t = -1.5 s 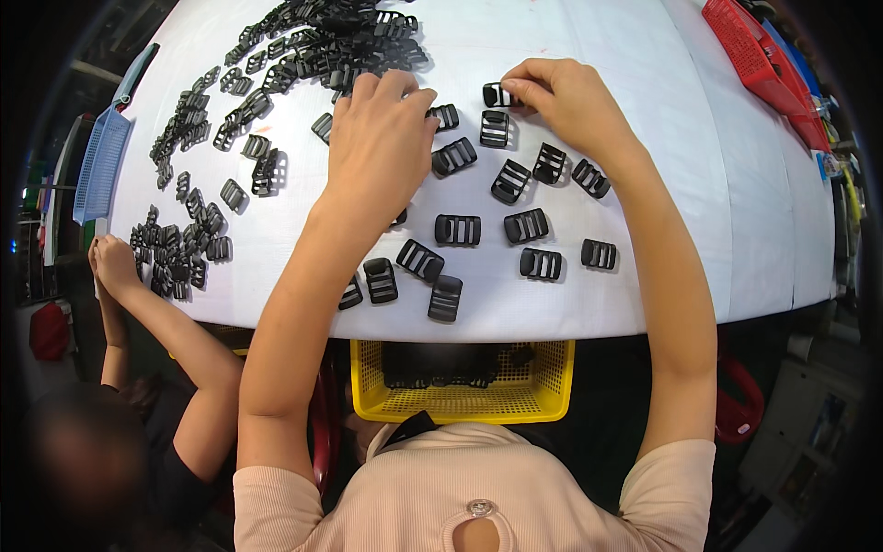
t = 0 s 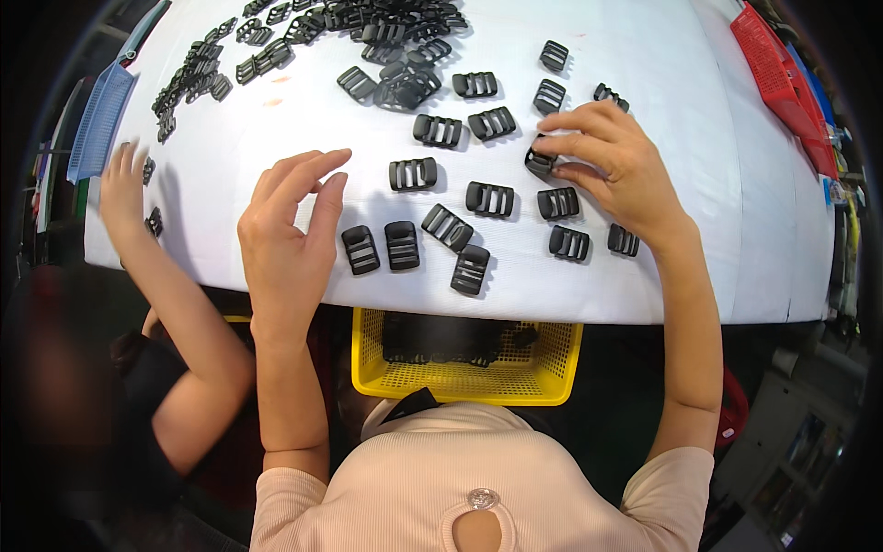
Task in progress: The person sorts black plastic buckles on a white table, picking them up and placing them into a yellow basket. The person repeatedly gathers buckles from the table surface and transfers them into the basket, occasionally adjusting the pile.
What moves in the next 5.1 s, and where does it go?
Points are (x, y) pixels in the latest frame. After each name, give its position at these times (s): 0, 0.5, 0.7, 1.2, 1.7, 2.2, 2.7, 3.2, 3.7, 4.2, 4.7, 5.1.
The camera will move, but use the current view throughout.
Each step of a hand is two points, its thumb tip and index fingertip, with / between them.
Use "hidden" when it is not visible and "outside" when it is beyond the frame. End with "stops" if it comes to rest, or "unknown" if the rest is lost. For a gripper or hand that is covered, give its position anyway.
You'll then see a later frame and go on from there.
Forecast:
black plastic buckle: (360, 250) (360, 250) (360, 250) (360, 250) (360, 250) (360, 250) (360, 250) (360, 250) (360, 250) (360, 250) (360, 250) (355, 226)
black plastic buckle: (624, 240) (624, 240) (624, 240) (624, 240) (624, 240) (624, 240) (624, 240) (624, 240) (624, 240) (624, 240) (613, 225) (609, 232)
black plastic buckle: (437, 130) (437, 130) (437, 130) (433, 130) (421, 148) stops
black plastic buckle: (491, 123) (491, 123) (491, 123) (479, 126) (465, 154) stops
black plastic buckle: (541, 157) (548, 142) (548, 142) (539, 165) (505, 169) stops
left hand: (337, 182)/(343, 154) (377, 256)/(322, 162) (407, 302)/(339, 171) (408, 314)/(338, 166) (385, 80)/(389, 51) (339, 138)/(347, 113) (389, 106)/(391, 87) (333, 80)/(331, 61) (341, 129)/(343, 99) (371, 286)/(294, 154) (365, 260)/(324, 110) (379, 285)/(335, 116)
right hand: (567, 163)/(550, 139) (561, 65)/(553, 27) (536, 71)/(520, 39) (492, 127)/(474, 102) (452, 101)/(445, 89) (475, 92)/(475, 78) (452, 55)/(443, 41) (410, 81)/(410, 63) (499, 79)/(498, 70) (498, 252)/(482, 218) (603, 218)/(630, 169) (580, 262)/(626, 202)

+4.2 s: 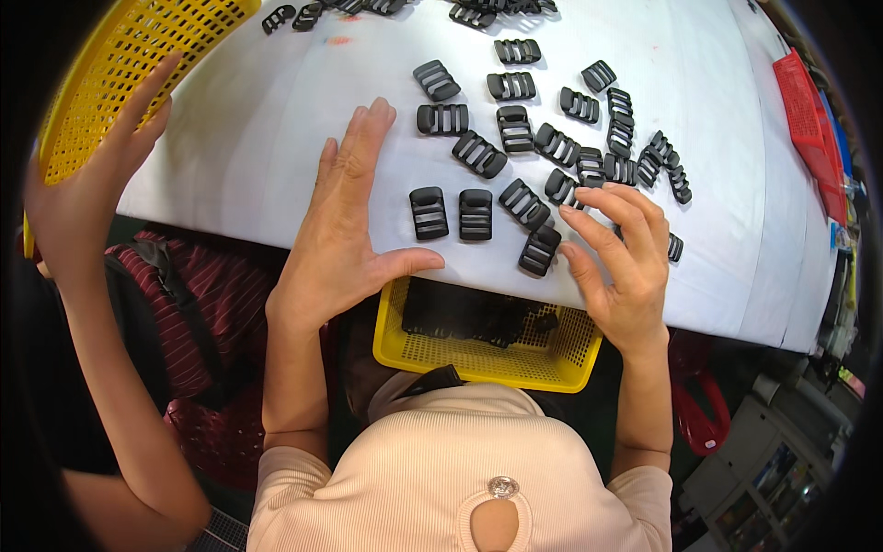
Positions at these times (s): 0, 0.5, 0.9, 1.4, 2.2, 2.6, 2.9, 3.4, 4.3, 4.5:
black plastic buckle: (429, 213) (429, 213) (445, 200) (464, 211) (460, 205) (462, 211) (464, 212) (463, 209) hidden hidden
black plastic buckle: (672, 247) (671, 243) (665, 247) (654, 251) (662, 253) (662, 253) (662, 253) (662, 253) hidden hidden
black plastic buckle: (479, 155) (479, 155) (479, 155) (505, 171) (503, 171) (503, 171) (503, 171) (503, 171) hidden hidden
black plastic buckle: (443, 120) (443, 120) (440, 121) (478, 131) (482, 132) (483, 134) (481, 133) (489, 132) hidden hidden
left hand: (438, 263)/(383, 109) (430, 235)/(425, 69) (442, 263)/(430, 78) (475, 302)/(456, 96) (489, 300)/(469, 107) (496, 302)/(477, 114) (501, 291)/(480, 105) (504, 283)/(477, 89) (567, 292)/(577, 205) (518, 347)/(547, 305)
right hand: (569, 249)/(568, 215) (663, 234)/(694, 195) (633, 270)/(680, 222) (638, 245)/(700, 189) (659, 123)/(652, 95) (630, 127)/(629, 103) (627, 113)/(623, 65) (531, 109)/(502, 66) (580, 263)/(576, 202) (561, 354)/(553, 311)

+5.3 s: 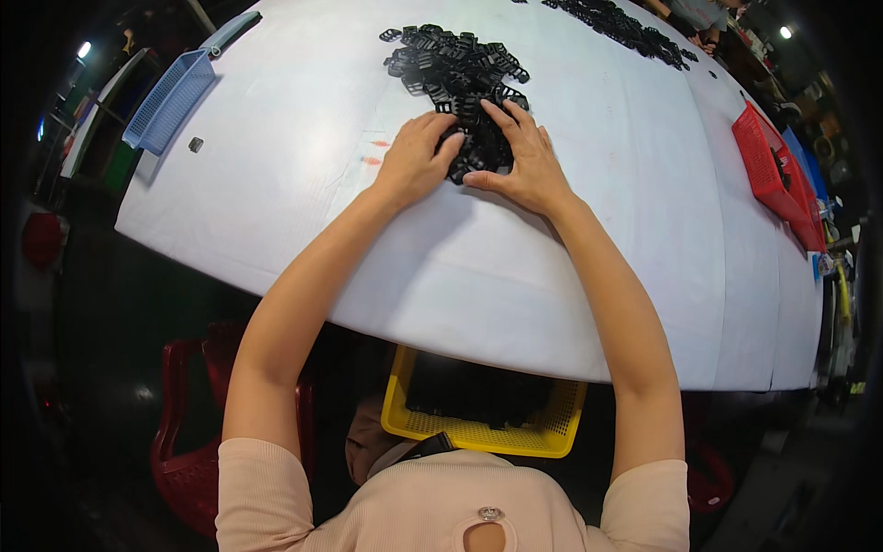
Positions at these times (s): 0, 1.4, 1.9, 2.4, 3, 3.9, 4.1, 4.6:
black plastic buckle: hidden (529, 309) (560, 322) (564, 331) stops
black plastic buckle: hidden (530, 293) (530, 293) (534, 296) (541, 319) stops
black plastic buckle: hidden (562, 268) (562, 268) (586, 289) (592, 311) stops
left hand: (458, 138)/(453, 120) (470, 307)/(483, 278) (488, 313)/(500, 286) (525, 320)/(536, 287) (455, 271)/(466, 241) (454, 237)/(468, 210) (425, 249)/(435, 226) (457, 213)/(462, 190)
right hand: (465, 182)/(486, 105) (583, 287)/(585, 277) (554, 339)/(563, 312) (583, 305)/(589, 283) (570, 280)/(569, 268) (538, 261)/(543, 243) (538, 280)/(536, 265) (503, 272)/(507, 247)

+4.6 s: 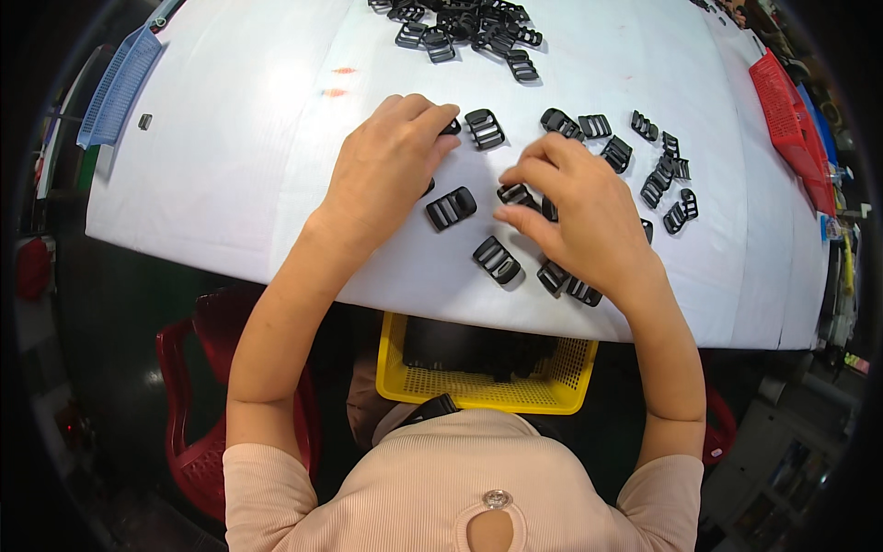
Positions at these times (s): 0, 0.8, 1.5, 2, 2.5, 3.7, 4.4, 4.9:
left hand: (448, 140)/(454, 112) (457, 142)/(470, 122) (552, 135)/(564, 119) (543, 129)/(561, 106) (508, 133)/(518, 107) (547, 153)/(559, 143) (544, 130)/(556, 120) (632, 183)/(637, 171)
right hand: (510, 212)/(515, 181) (589, 146)/(592, 122) (581, 208)/(573, 185) (575, 145)/(573, 122) (557, 139)/(554, 127) (600, 150)/(592, 137) (636, 181)/(636, 171) (648, 257)/(646, 246)

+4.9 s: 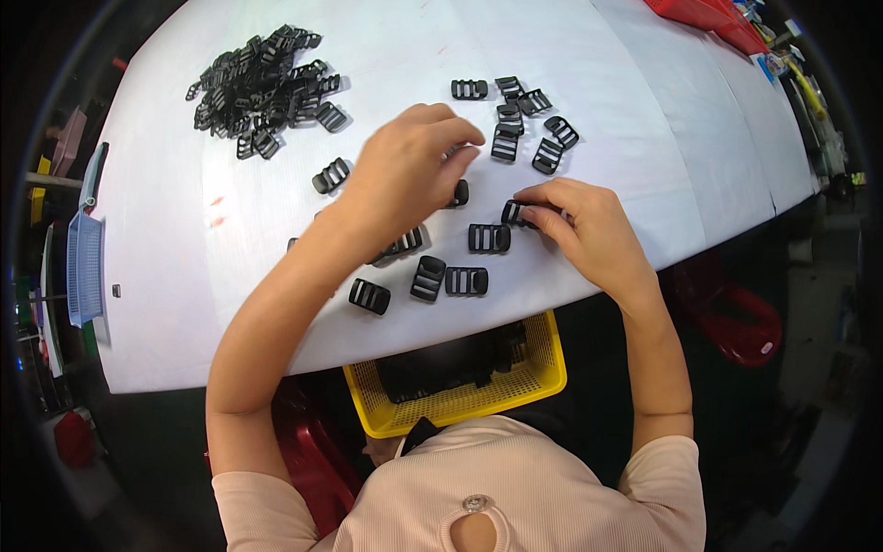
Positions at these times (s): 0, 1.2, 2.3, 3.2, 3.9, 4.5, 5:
black plastic buckle: (368, 295) (368, 295) (368, 295) (368, 295) (368, 295) (382, 283) hidden
left hand: (468, 153)/(469, 138) (470, 111)/(471, 97) (520, 97)/(525, 87) (417, 92)/(430, 44) (364, 339)/(273, 211) (390, 307)/(321, 165) (436, 283)/(379, 163)
right hand: (535, 211)/(528, 201) (565, 142)/(561, 129) (565, 131)/(565, 115) (553, 131)/(556, 87) (500, 106)/(493, 62) (455, 95)/(443, 60) (397, 179)/(381, 160)

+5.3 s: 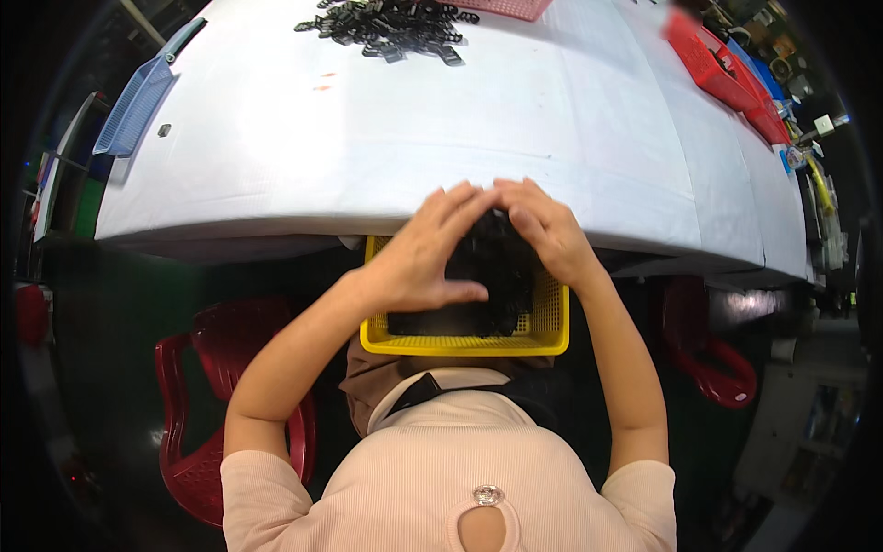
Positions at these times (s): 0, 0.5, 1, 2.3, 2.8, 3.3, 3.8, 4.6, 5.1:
black plastic buckle: hidden hidden hidden (508, 143) (506, 179) stops
black plastic buckle: hidden hidden hidden hidden (560, 149) (565, 184) (574, 187) stops
black plastic buckle: hidden hidden hidden hidden (544, 131) (544, 131) (562, 170) stops
left hand: (479, 288)/(492, 188) (334, 54)/(331, 40) (354, 1)/(351, 3) (465, 165)/(477, 142) (484, 138)/(495, 113) (485, 116)/(498, 96) (513, 146)/(524, 119) (495, 113)/(502, 97) (496, 109)/(505, 96)
right hand: (508, 214)/(493, 197) (490, 83)/(492, 67) (450, 21)/(467, 14) (506, 174)/(510, 143) (540, 192)/(544, 170) (562, 177)/(563, 156) (577, 170)/(571, 168) (562, 129)/(561, 119) (573, 132)/(569, 130)

